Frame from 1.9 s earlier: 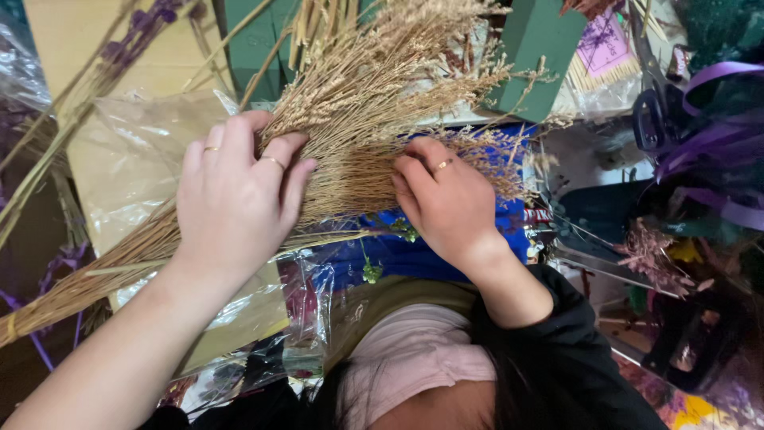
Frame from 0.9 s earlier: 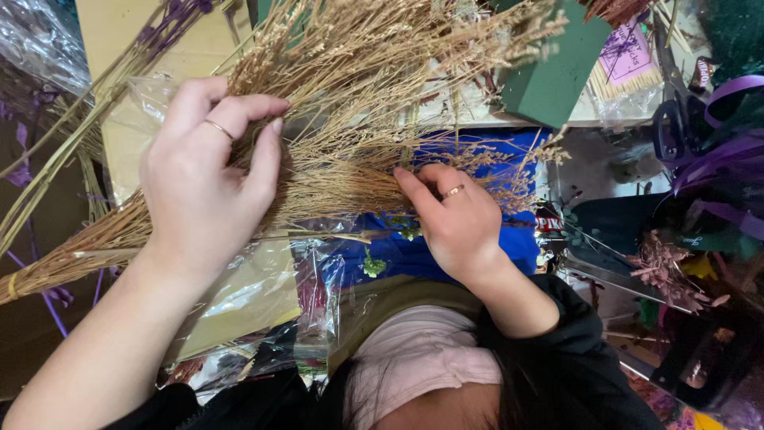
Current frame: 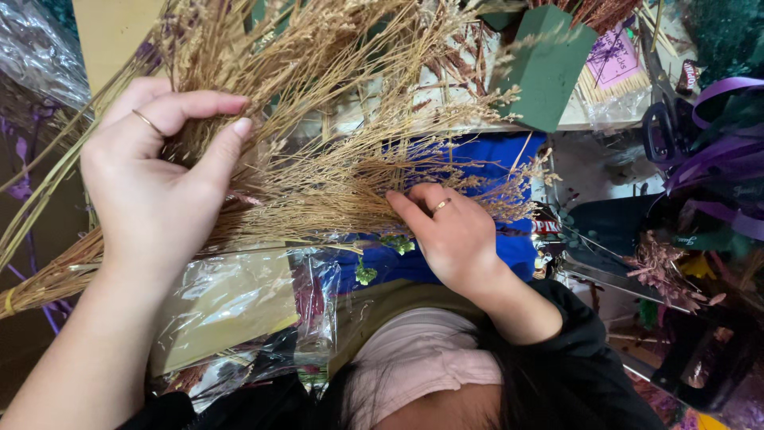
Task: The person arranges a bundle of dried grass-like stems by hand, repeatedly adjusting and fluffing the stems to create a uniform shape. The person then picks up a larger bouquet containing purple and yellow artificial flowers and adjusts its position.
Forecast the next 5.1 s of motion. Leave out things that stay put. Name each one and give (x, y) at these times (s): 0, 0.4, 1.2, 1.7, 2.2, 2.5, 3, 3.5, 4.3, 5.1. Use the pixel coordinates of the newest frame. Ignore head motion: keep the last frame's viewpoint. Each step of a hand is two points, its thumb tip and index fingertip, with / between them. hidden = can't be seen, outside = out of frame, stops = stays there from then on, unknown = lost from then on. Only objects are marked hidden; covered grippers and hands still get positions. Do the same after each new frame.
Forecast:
large tied bundle of dried tan grass: (292, 167) (288, 169) (327, 167) (329, 171) (325, 181) (326, 184) (368, 129) (342, 144) (340, 179) (269, 86)
small bunch of dried grass sprigs: hidden hidden hidden hidden hidden hidden (248, 49) (258, 67) hidden hidden
left hand: (240, 130)/(226, 103) (223, 127)/(216, 101) (258, 153)/(260, 128) (259, 160)/(261, 109) (263, 211)/(253, 172) (155, 196)/(175, 117) (174, 201)/(221, 110) (164, 218)/(187, 83) (287, 166)/(238, 94) (200, 172)/(200, 113)
right hand: (415, 220)/(392, 194) (415, 220)/(392, 191) (445, 170)/(447, 141) (490, 159)/(498, 132) (489, 164)/(496, 141) (488, 156)/(494, 128) (199, 216)/(192, 197) (190, 215)/(198, 213) (646, 83)/(627, 55) (655, 134)/(666, 136)

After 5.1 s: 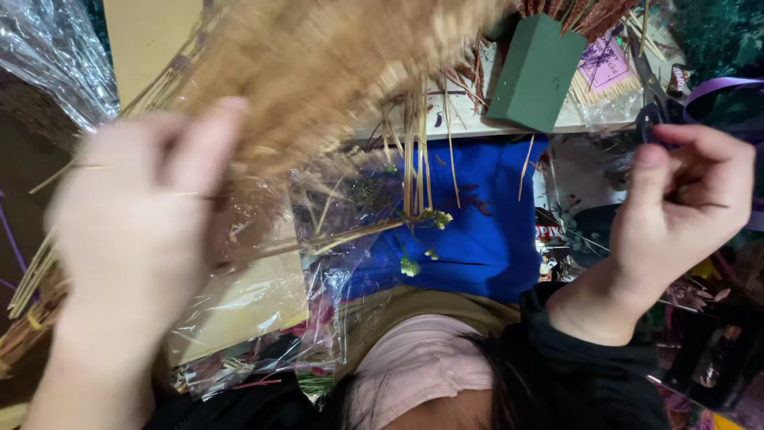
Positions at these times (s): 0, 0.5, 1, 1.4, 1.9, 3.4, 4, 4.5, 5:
large tied bundle of dried tan grass: (281, 102) (326, 161) (314, 168) (332, 157) (336, 153) (352, 160) (333, 169) (339, 175) (338, 172)
small bunch of dried grass sprigs: hidden (568, 234) hidden hidden hidden (501, 198) (498, 197) (502, 198) (506, 206)
left hand: (215, 183)/(217, 128) (297, 249)/(298, 186) (153, 103)/(170, 92) (318, 210)/(311, 190) (329, 213)/(327, 190) (325, 178)/(321, 164) (293, 163)/(278, 155) (304, 174)/(291, 164) (296, 177)/(286, 165)
right hand: (647, 139)/(657, 140) (443, 240)/(452, 207) (498, 238)/(504, 225) (709, 195)/(740, 175) unknown

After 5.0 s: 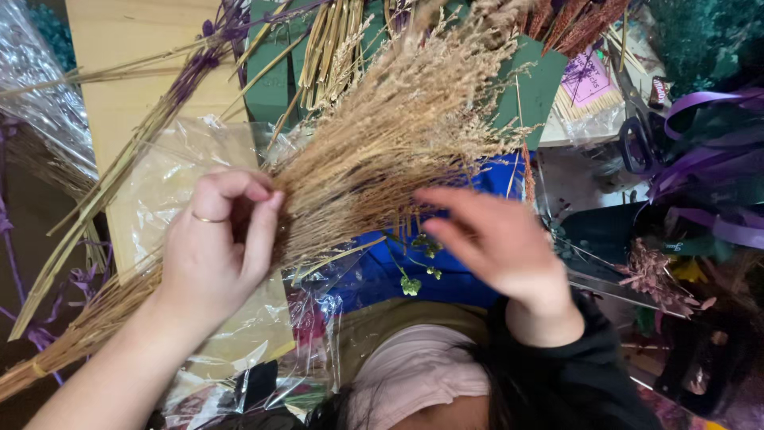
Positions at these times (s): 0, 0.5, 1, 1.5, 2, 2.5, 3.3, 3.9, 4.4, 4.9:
large tied bundle of dried tan grass: (322, 197) (325, 195) (332, 194) (322, 204) (319, 207) (315, 208) (313, 204) (306, 195) (307, 206) (312, 178)
small bunch of dried grass sprigs: (492, 224) (497, 231) (499, 226) (482, 212) (483, 217) (480, 221) (478, 222) (526, 170) (431, 141) (424, 154)
left hand: (279, 205)/(268, 193) (295, 207)/(284, 174) (313, 222)/(315, 178) (268, 210)/(250, 182) (232, 209)/(219, 204) (191, 180)/(183, 175) (100, 180)/(116, 177) (252, 191)/(264, 183) (272, 202)/(279, 204) (284, 214)/(290, 215)
right hand: (425, 229)/(420, 192) (390, 258)/(387, 218) (395, 255)/(395, 216) (378, 241)/(369, 193) (383, 244)/(375, 198) (380, 248)/(374, 197) (379, 250)/(375, 195) (395, 192)/(384, 157) (325, 206)/(307, 194) (326, 231)/(290, 203)

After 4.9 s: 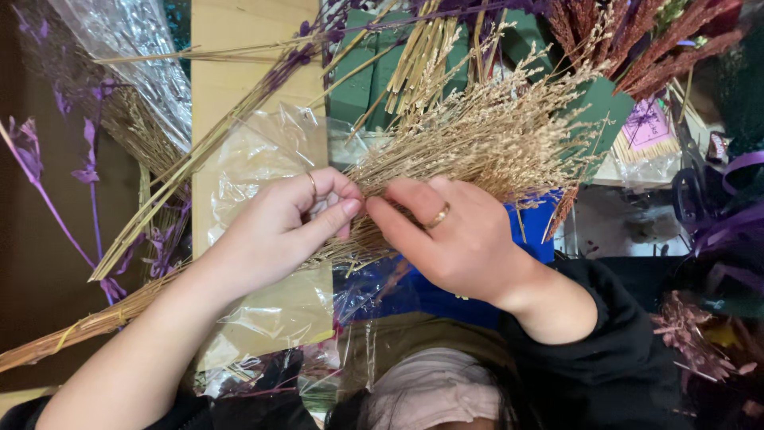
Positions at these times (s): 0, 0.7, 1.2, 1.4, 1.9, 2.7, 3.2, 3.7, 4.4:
large tied bundle of dried tan grass: (382, 179) (383, 198) (384, 202) (379, 192) (387, 186) (379, 201) (384, 200) (386, 198) (377, 201)
small bunch of dried grass sprigs: (507, 173) (563, 158) (684, 129) (746, 114) (648, 180) (561, 240) (564, 238) (557, 239) (547, 239)
left hand: (354, 208)/(356, 211) (360, 227)/(355, 217) (349, 254)/(361, 163) (320, 241)/(349, 168) (373, 234)/(342, 161) (348, 205)/(335, 178) (328, 201)/(341, 187) (354, 201)/(348, 150) (342, 215)/(357, 170)
right hand: (395, 231)/(371, 199) (442, 159)/(451, 153) (647, 166)/(624, 172) (658, 180)/(637, 188) (613, 193)/(611, 185) (463, 238)/(471, 217) (476, 246)/(487, 237) (511, 240)/(521, 233) (445, 262)/(448, 223)

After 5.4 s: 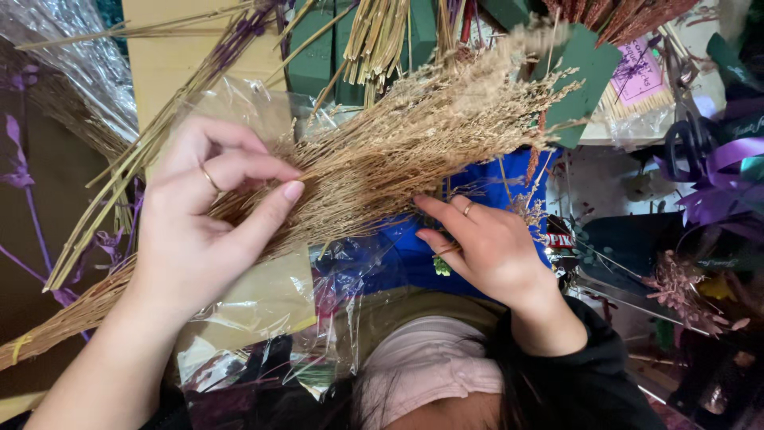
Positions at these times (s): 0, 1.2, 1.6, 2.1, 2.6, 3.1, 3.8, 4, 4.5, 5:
large tied bundle of dried tan grass: (334, 185) (334, 176) (337, 176) (338, 175) (341, 175) (343, 175) (344, 178) (350, 180) (349, 184) (342, 188)
small bunch of dried grass sprigs: (523, 209) (523, 204) (503, 195) (497, 200) (494, 205) (494, 205) (558, 177) (585, 166) (521, 146) (507, 144)
left hand: (293, 190)/(290, 173) (308, 183)/(292, 130) (312, 185)/(295, 132) (277, 166)/(294, 163) (322, 203)/(310, 187) (308, 190)/(299, 180) (316, 189)/(306, 175) (320, 191)/(313, 178) stops
right hand: (421, 237)/(421, 199) (427, 229)/(432, 171) (391, 228)/(381, 185) (384, 230)/(380, 180) (386, 236)/(380, 186) (385, 235)/(381, 183) (472, 192)/(475, 170) (474, 167)/(479, 149) (396, 195)/(377, 161) (371, 161)/(369, 148)

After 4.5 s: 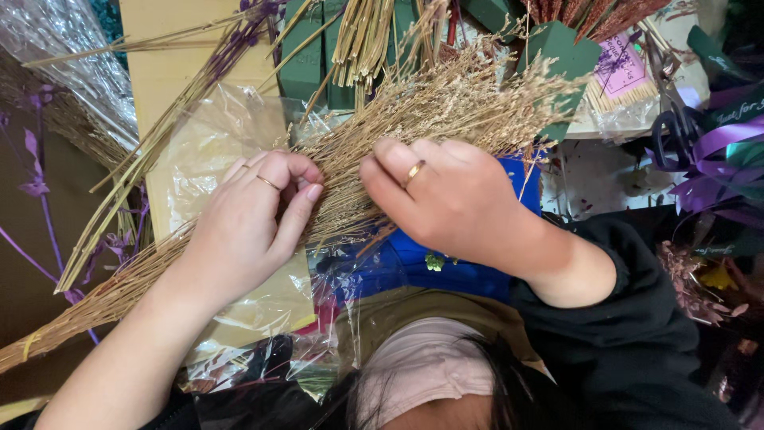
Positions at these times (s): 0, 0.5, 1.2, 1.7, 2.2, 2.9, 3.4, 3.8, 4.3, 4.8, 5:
large tied bundle of dried tan grass: (343, 182) (335, 187) (348, 175) (348, 172) (345, 174) (336, 177) (339, 169) (341, 169) (336, 162) stops
small bunch of dried grass sprigs: (507, 137) (494, 135) (640, 149) (504, 203) (494, 186) (471, 171) (459, 155) (461, 158) stops
left hand: (317, 192)/(310, 178) (317, 191)/(307, 176) (311, 201)/(321, 188) (333, 210)/(326, 192) (322, 210)/(314, 194) (318, 197)/(315, 191) (322, 201)/(319, 195) (312, 189)/(310, 189) (313, 186)/(308, 185) (298, 172)/(299, 175) (303, 175)/(302, 173)
right hand: (388, 191)/(367, 158) (361, 158)/(358, 145) (691, 113)/(661, 120) (401, 218)/(408, 189) (413, 202)/(417, 162) (377, 225)/(354, 202) (365, 213)/(337, 190) (360, 206)/(335, 191) (350, 209)/(328, 183) stops

